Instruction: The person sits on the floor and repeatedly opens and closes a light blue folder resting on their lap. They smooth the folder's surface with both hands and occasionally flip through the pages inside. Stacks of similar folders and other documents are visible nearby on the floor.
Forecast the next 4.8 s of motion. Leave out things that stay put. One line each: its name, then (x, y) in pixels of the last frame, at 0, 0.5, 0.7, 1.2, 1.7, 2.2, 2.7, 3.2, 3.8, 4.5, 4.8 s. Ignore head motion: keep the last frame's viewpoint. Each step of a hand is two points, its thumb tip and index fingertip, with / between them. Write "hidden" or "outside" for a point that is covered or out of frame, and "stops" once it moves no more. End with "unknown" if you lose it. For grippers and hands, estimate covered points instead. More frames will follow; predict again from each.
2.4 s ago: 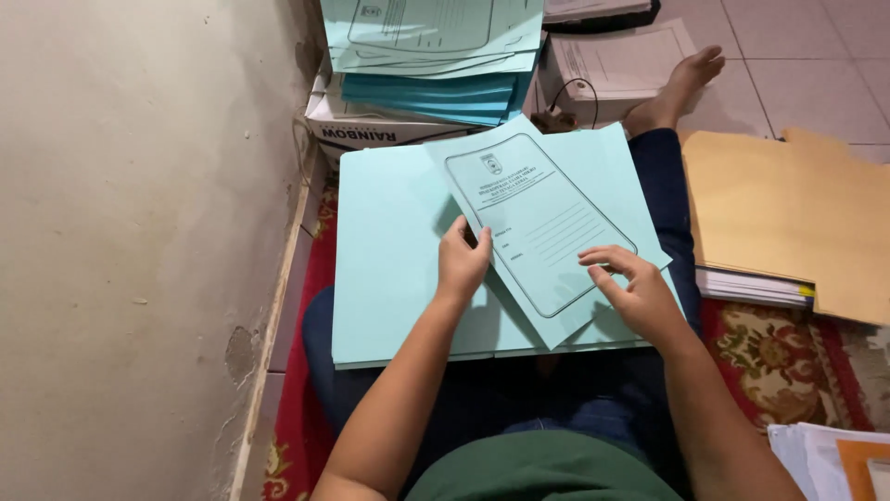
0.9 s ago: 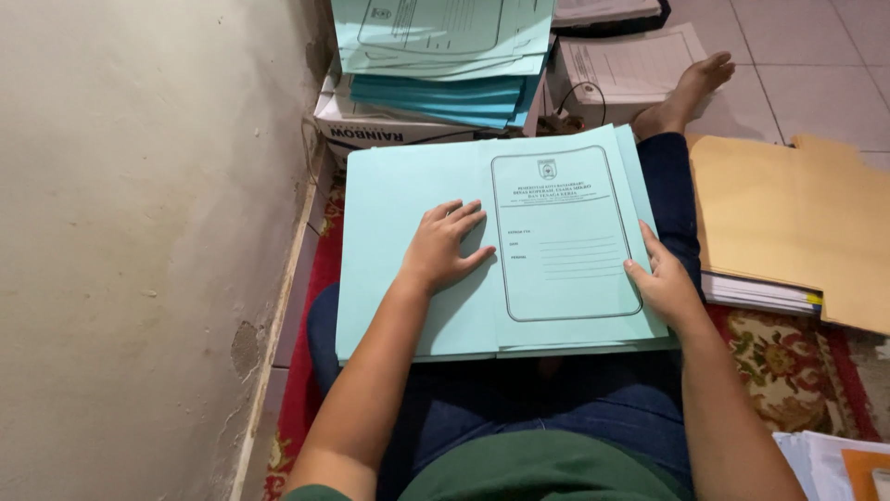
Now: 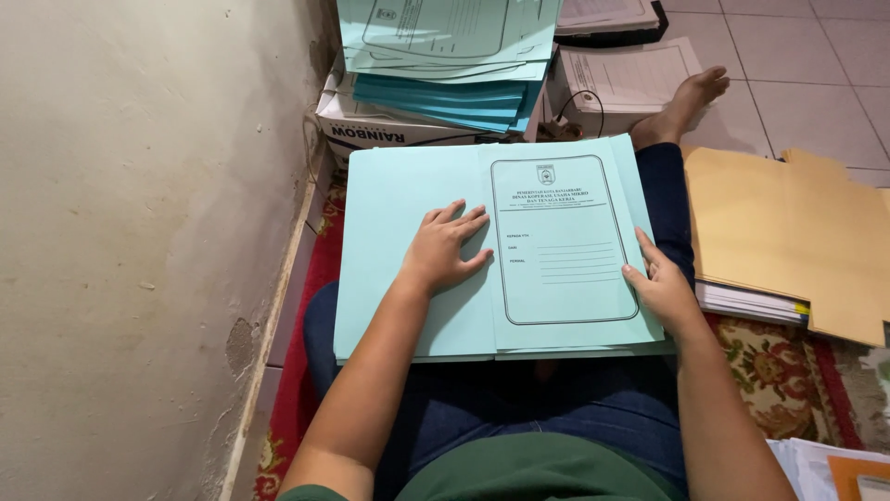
light blue printed folder: (567, 242) (562, 243) (561, 244) (558, 244) (564, 244) (558, 239) (557, 223) (504, 242) (507, 248) (494, 253) (503, 252)
left hand: (491, 251)/(489, 216) (490, 253)/(488, 217) (490, 253)/(488, 217) (490, 253)/(488, 218) (491, 254)/(489, 219) (489, 254)/(488, 220) (478, 249)/(491, 219) (325, 186)/(364, 158) (495, 217)/(501, 193) (505, 218)/(500, 193) (502, 219)/(498, 191)
right hand: (628, 269)/(639, 228) (613, 275)/(638, 229) (608, 272)/(636, 228) (605, 274)/(628, 228) (611, 262)/(629, 224) (660, 221)/(630, 209) (540, 250)/(530, 231) (487, 286)/(482, 252) (477, 296)/(477, 267) (626, 297)/(616, 262) (664, 292)/(662, 265)

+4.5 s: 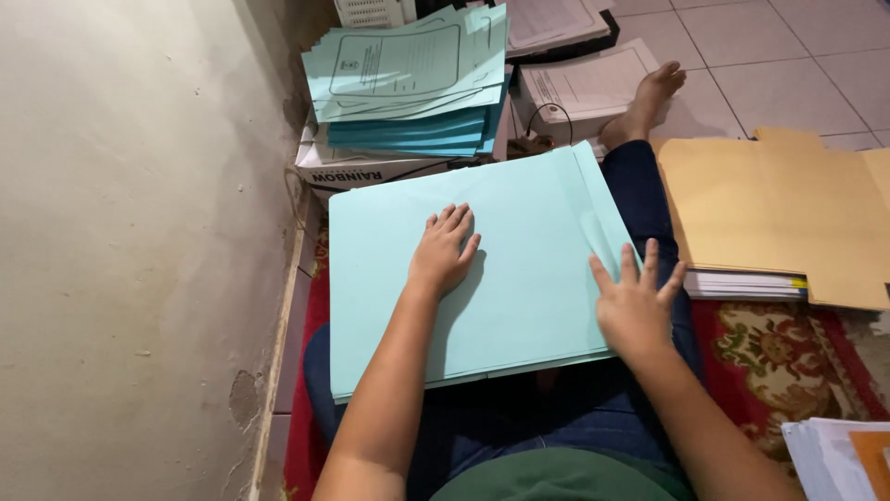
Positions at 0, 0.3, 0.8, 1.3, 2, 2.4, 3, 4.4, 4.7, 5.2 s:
left hand: (479, 235)/(473, 212) (477, 237)/(470, 211) (480, 242)/(469, 213) (466, 238)/(462, 214) (462, 238)/(459, 217) (460, 238)/(458, 215) (453, 238)/(452, 219) (441, 237)/(440, 226) (486, 270)/(480, 244) (485, 247)/(466, 222)
right hand: (610, 295)/(596, 262) (647, 284)/(642, 258) (591, 272)/(587, 237) (561, 244)/(578, 212) (549, 184)/(569, 158) (568, 242)/(581, 208) (547, 184)/(566, 158) (544, 225)/(569, 197) (560, 244)/(584, 215) (560, 246)/(585, 217)

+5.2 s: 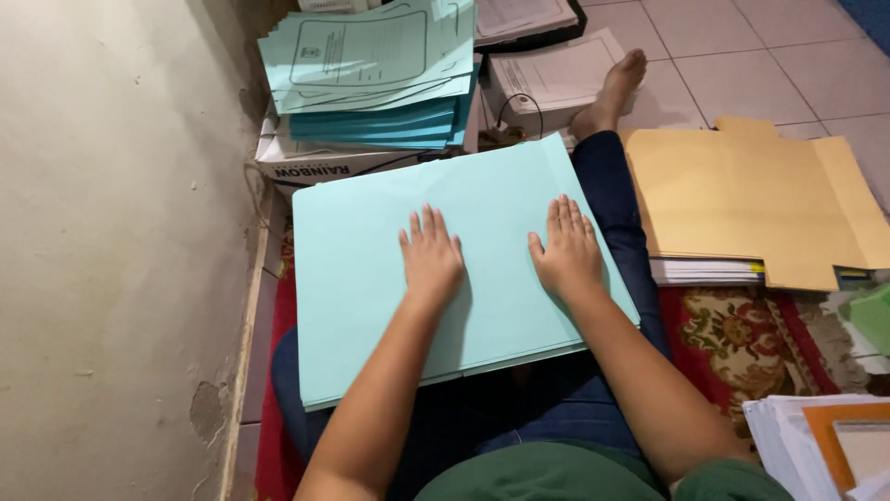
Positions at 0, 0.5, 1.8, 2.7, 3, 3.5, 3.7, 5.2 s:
left hand: (456, 239)/(437, 214) (446, 247)/(431, 221) (442, 249)/(430, 222) (445, 253)/(436, 225) (446, 252)/(442, 224) (446, 204)/(434, 181) (445, 229)/(433, 203) (441, 190)/(432, 170)
right hand: (531, 237)/(555, 207) (530, 235)/(554, 206) (549, 265)/(563, 227) (515, 194)/(530, 164) (527, 249)/(542, 213) (527, 254)/(539, 218) (527, 251)/(541, 217) (519, 249)/(550, 216)

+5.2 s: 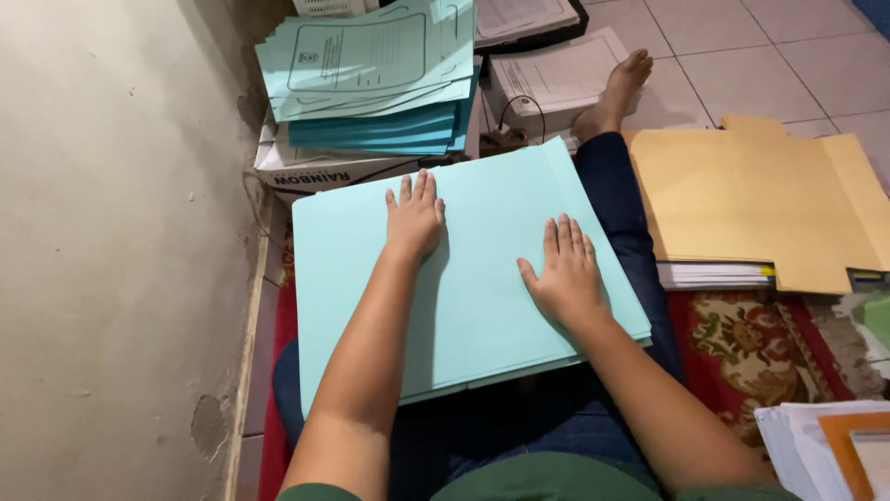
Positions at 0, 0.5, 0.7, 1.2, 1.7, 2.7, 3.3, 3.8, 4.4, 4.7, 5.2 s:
light blue printed folder: (459, 273) (458, 289) (442, 299) (439, 281) (434, 302) (445, 300) (437, 292) (414, 278) (377, 245) stops
left hand: (440, 200)/(431, 178) (450, 249)/(439, 221) (442, 245)/(427, 219) (434, 249)/(422, 232) (439, 255)/(432, 229) (441, 256)/(434, 228) (435, 224)/(428, 216) (440, 210)/(433, 211) (438, 206)/(436, 216) (436, 205)/(433, 216) (429, 197)/(426, 201)
right hand: (519, 260)/(551, 225) (517, 263)/(552, 227) (457, 292)/(468, 244) (433, 194)/(444, 162) (547, 261)/(561, 224) (513, 216)/(541, 189) (522, 220)/(552, 194) (516, 205)/(521, 187) (416, 87)/(434, 69) (406, 96)/(417, 65) (442, 99)/(440, 102)

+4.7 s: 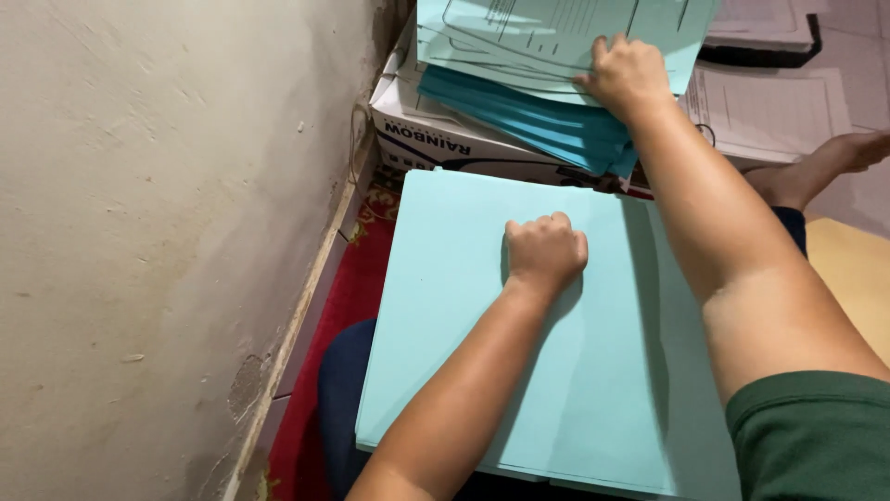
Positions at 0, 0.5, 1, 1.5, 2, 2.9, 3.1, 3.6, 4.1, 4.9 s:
light blue printed folder: (549, 334) (560, 355) outside stops
light blue printed folder: (556, 28) (575, 45) (653, 367) (706, 394) (692, 377) (692, 383) (681, 382) (682, 384) (690, 405) (682, 395)
left hand: (564, 233)/(555, 244) (564, 224)/(558, 227) (561, 303)/(557, 253) (584, 307)/(577, 250) (539, 286)/(544, 254) (568, 313)/(565, 269) (568, 313)/(568, 272) stops
right hand: (571, 77)/(603, 42) (631, 107)/(629, 110) (624, 441)/(609, 402) (712, 367)/(728, 327) (725, 371)/(753, 322) (729, 369)/(753, 320) (726, 366)/(748, 316) (721, 371)/(752, 319) (711, 390)/(758, 331) (793, 349)/(723, 304)

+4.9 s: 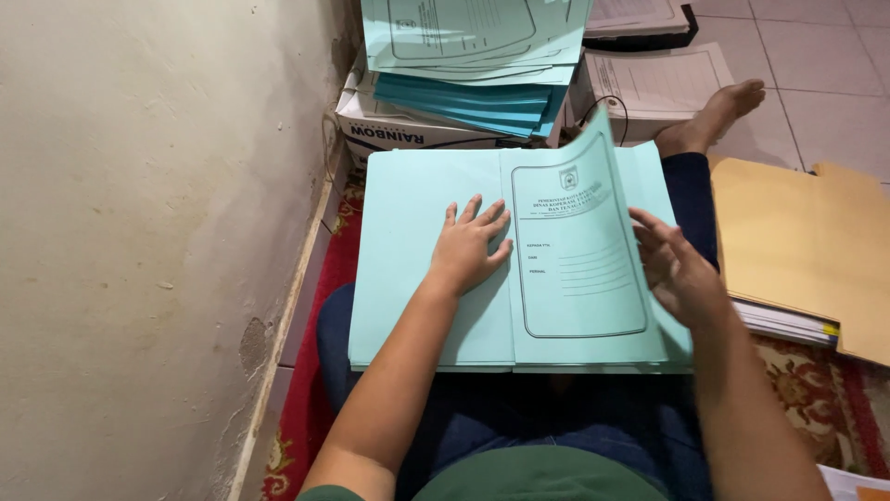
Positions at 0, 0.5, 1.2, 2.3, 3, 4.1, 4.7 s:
light blue printed folder: (577, 246) (561, 242) (533, 258) (517, 268) stops
left hand: (509, 242)/(511, 213) (506, 237)/(510, 211) (464, 214)/(456, 184) (514, 225)/(506, 203) (510, 229)/(505, 202) stops
right hand: (676, 226)/(629, 211) (537, 312)/(522, 278) (494, 303)/(497, 257) (634, 298)/(631, 264) (617, 271)/(630, 245) (604, 251)/(635, 224) (599, 221)/(628, 197)

